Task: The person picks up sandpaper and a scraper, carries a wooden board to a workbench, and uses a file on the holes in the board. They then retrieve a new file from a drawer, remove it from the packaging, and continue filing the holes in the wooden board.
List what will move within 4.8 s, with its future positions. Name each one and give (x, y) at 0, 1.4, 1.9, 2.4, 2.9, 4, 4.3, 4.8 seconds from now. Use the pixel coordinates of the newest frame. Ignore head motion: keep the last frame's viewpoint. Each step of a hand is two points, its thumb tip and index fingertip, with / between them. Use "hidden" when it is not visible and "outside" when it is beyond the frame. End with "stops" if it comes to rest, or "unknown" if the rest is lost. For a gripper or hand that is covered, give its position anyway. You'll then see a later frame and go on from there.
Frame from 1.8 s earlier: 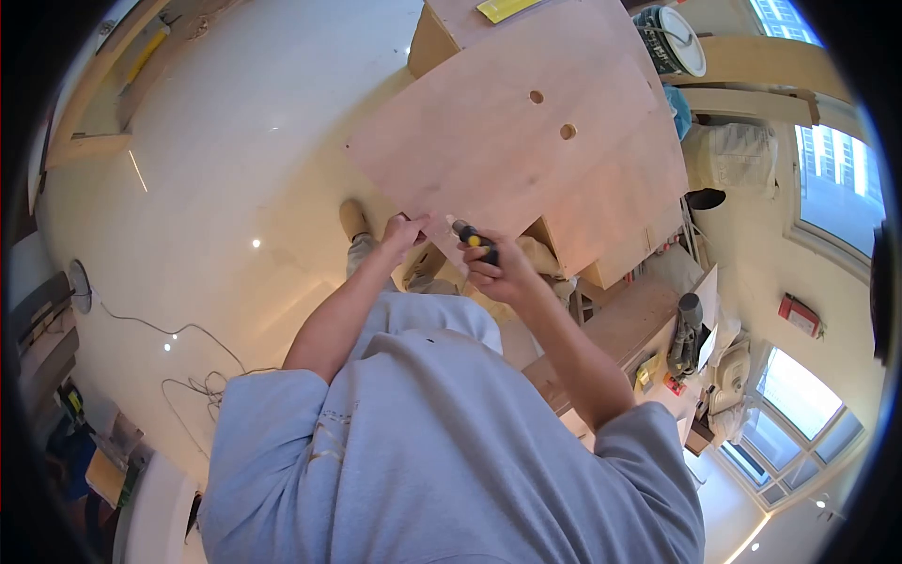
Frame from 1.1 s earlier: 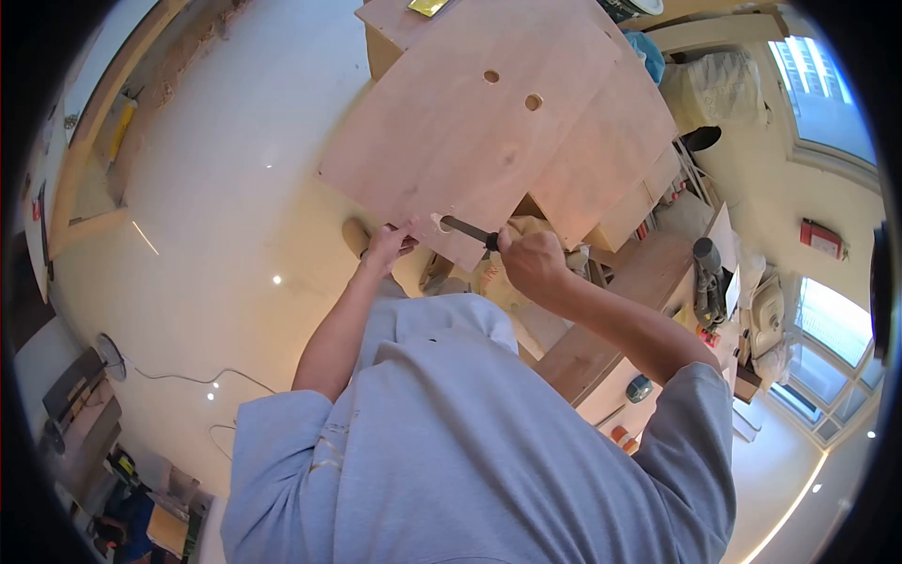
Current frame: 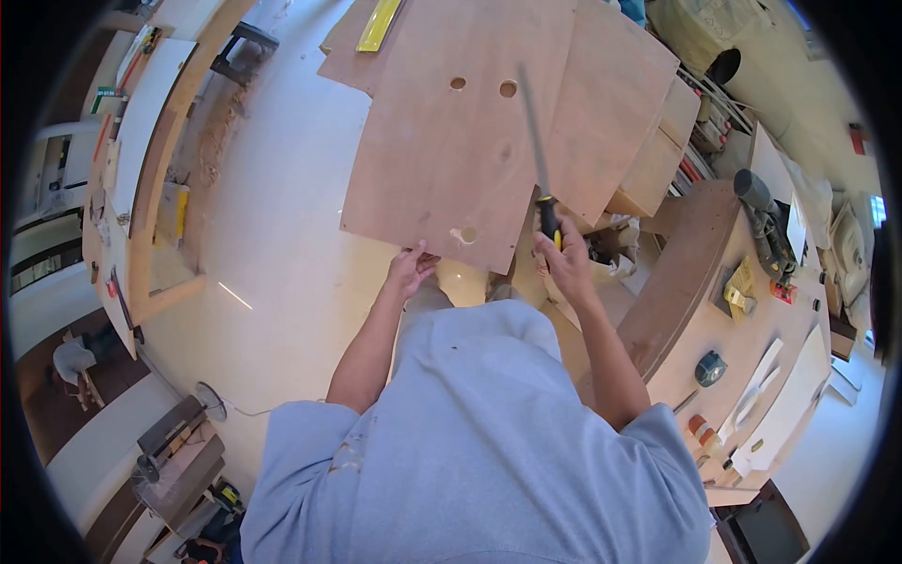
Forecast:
metal file with black and yellow handle: (541, 172) (541, 278) (458, 234) (489, 286) (506, 315) (628, 188) (645, 144) (540, 140)
plywood board with three holes: (468, 107) (479, 107) (483, 96) (511, 118) (520, 141) (450, 96) (470, 97) (518, 100)
left hand: (420, 241)/(428, 246) (359, 212)/(361, 226) (362, 175)/(368, 188) (413, 201)/(415, 206) (396, 71)/(399, 53) (286, 89)/(273, 112) (299, 101)/(290, 123) (366, 106)/(360, 118)
right hand: (538, 237)/(540, 232) (502, 245)/(510, 248) (419, 256)/(430, 263) (443, 284)/(445, 289) (458, 316)/(462, 322) (611, 197)/(620, 207) (618, 168)/(627, 177) (502, 180)/(515, 183)

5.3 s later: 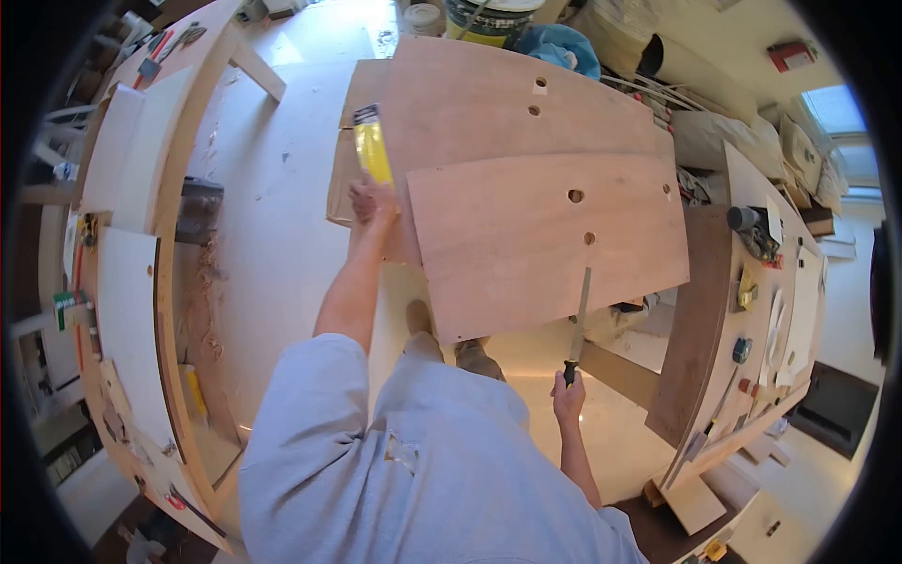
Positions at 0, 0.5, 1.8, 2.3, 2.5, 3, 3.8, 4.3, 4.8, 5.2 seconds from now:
metal file with black and yellow handle: (579, 331) (577, 336) (526, 350) (504, 339) (504, 336) (503, 325) (482, 304) (491, 304) (484, 313) (507, 328)
plywood board with three holes: (561, 227) (561, 227) (464, 274) (465, 271) (465, 273) (458, 278) hidden hidden hidden (460, 272)
yellow file package: (372, 148) (361, 142) (346, 162) stops
left hand: (385, 183)/(362, 172) (378, 189)/(370, 195) (333, 314)/(328, 320) (328, 296)/(324, 306) (329, 290)/(320, 298) (410, 263)/(397, 227) unknown
right hand: (559, 372)/(560, 377) (561, 373)/(566, 377) (544, 394)/(555, 369) (525, 373)/(525, 353) (526, 367)/(526, 348) (521, 357)/(523, 331) (495, 320)/(495, 314) (509, 332)/(509, 311) (493, 322)/(488, 327) (519, 354)/(521, 338)

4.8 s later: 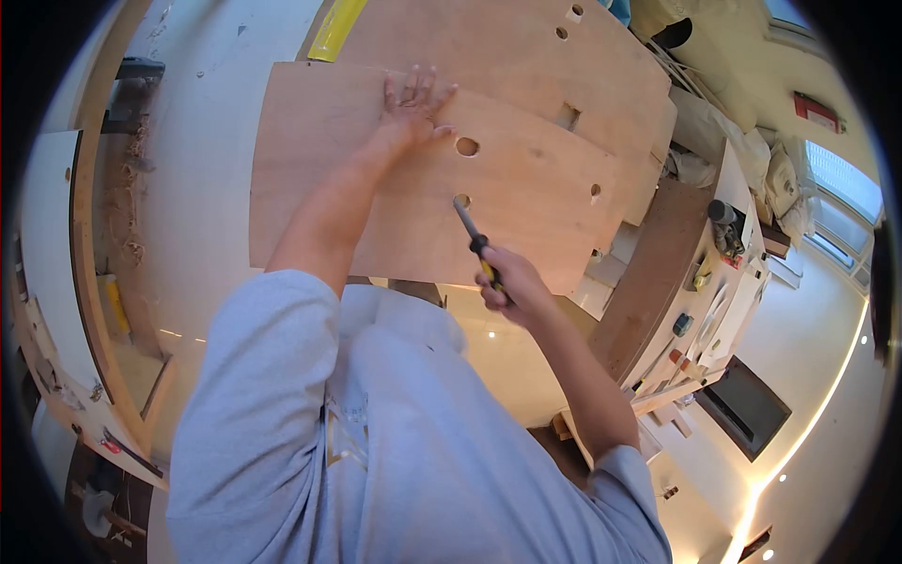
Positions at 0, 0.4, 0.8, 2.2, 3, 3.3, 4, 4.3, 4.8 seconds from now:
metal file with black and yellow handle: (475, 237) (492, 256) (493, 205) (466, 224) (491, 203) (513, 200) (502, 195) (474, 176) (505, 223)
right hand: (484, 249)/(476, 254) (503, 289)/(505, 270) (518, 220)/(518, 211) (470, 251)/(474, 250) (527, 211)/(518, 200) (554, 209)/(536, 193) (536, 189)/(509, 193) (487, 168)/(477, 182) (538, 245)/(531, 228)

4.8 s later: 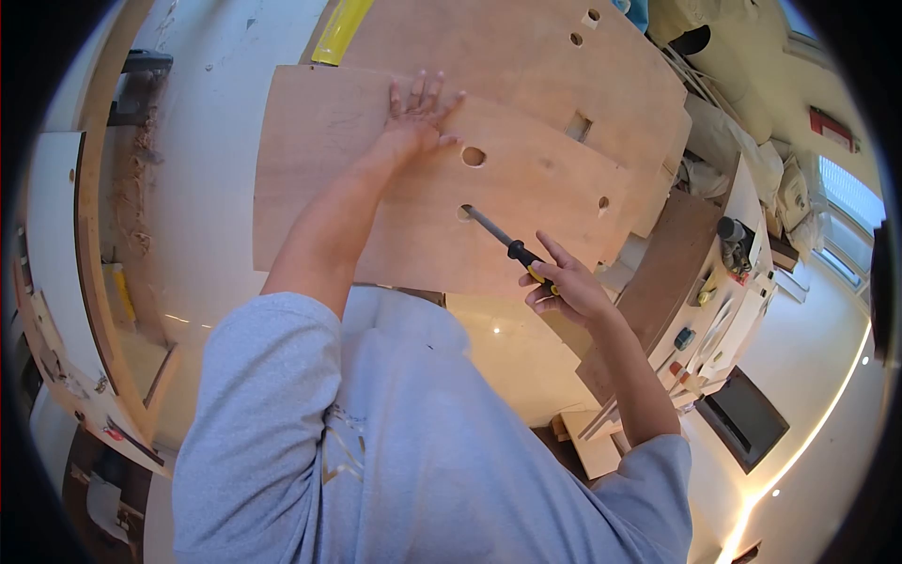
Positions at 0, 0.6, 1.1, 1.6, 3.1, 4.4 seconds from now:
metal file with black and yellow handle: (507, 241) (520, 205) (509, 215) (487, 235) (478, 245) (468, 227)
right hand: (539, 266)/(534, 247) (558, 214)/(550, 198) (549, 230)/(539, 219) (521, 241)/(504, 249) (461, 258)/(446, 265) (482, 247)/(474, 240)

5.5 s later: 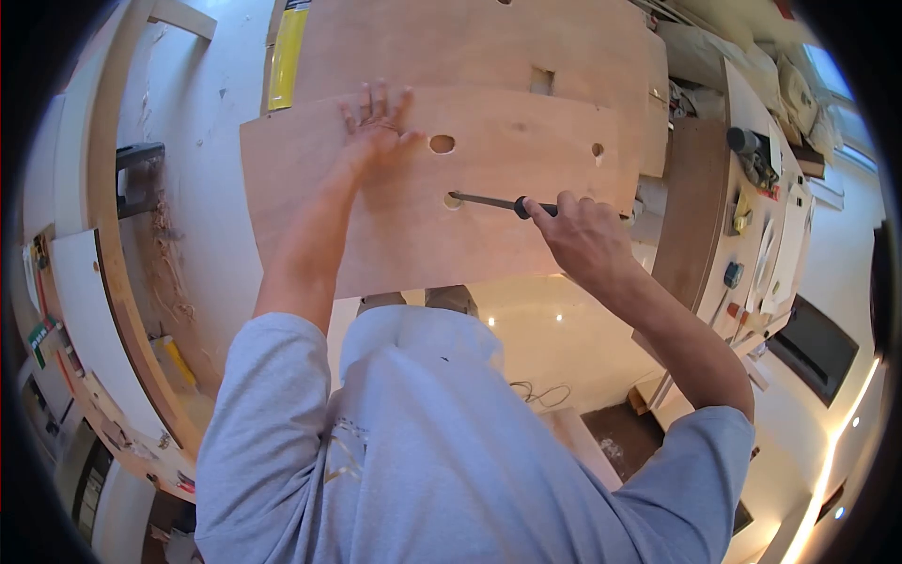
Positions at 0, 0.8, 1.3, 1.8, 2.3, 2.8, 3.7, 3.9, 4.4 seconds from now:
metal file with black and yellow handle: (505, 204) (448, 188) (489, 184) (462, 225) (457, 156) (473, 178) (457, 194) (439, 219) (465, 246)
plywood board with three holes: (428, 182) (427, 181) (426, 181) (432, 178) (438, 174) (444, 171) (436, 174) (434, 179) (430, 181)
right hand: (550, 223)/(544, 207) (471, 168)/(474, 168) (535, 184)/(529, 178) (487, 236)/(480, 262) (466, 144)/(455, 141) (467, 151)/(452, 145) (445, 175)/(423, 187) (408, 227)/(396, 246) (470, 275)/(473, 281)

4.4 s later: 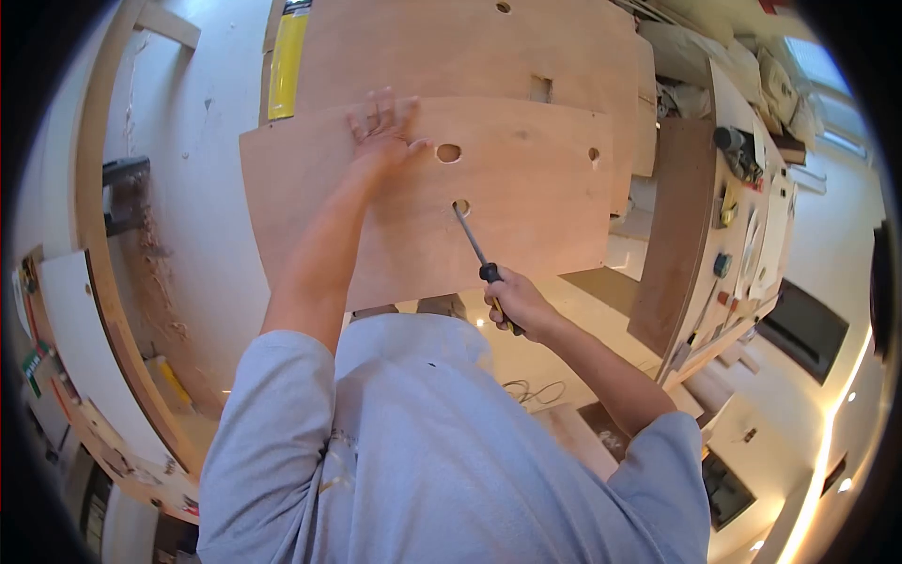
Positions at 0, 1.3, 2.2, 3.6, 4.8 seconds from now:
metal file with black and yellow handle: (479, 255) (472, 229) (578, 298) (616, 176) (632, 246)
plywood board with three holes: (435, 190) (438, 186) (438, 187) (450, 164) (533, 182)
left hand: (429, 144)/(413, 100) (428, 146)/(414, 100) (430, 145)/(414, 99) (368, 190)/(331, 203) (438, 216)/(434, 214)
right hand: (485, 283)/(488, 289) (482, 255)/(482, 238) (563, 290)/(567, 298) (588, 208)/(593, 207) (608, 271)/(613, 270)

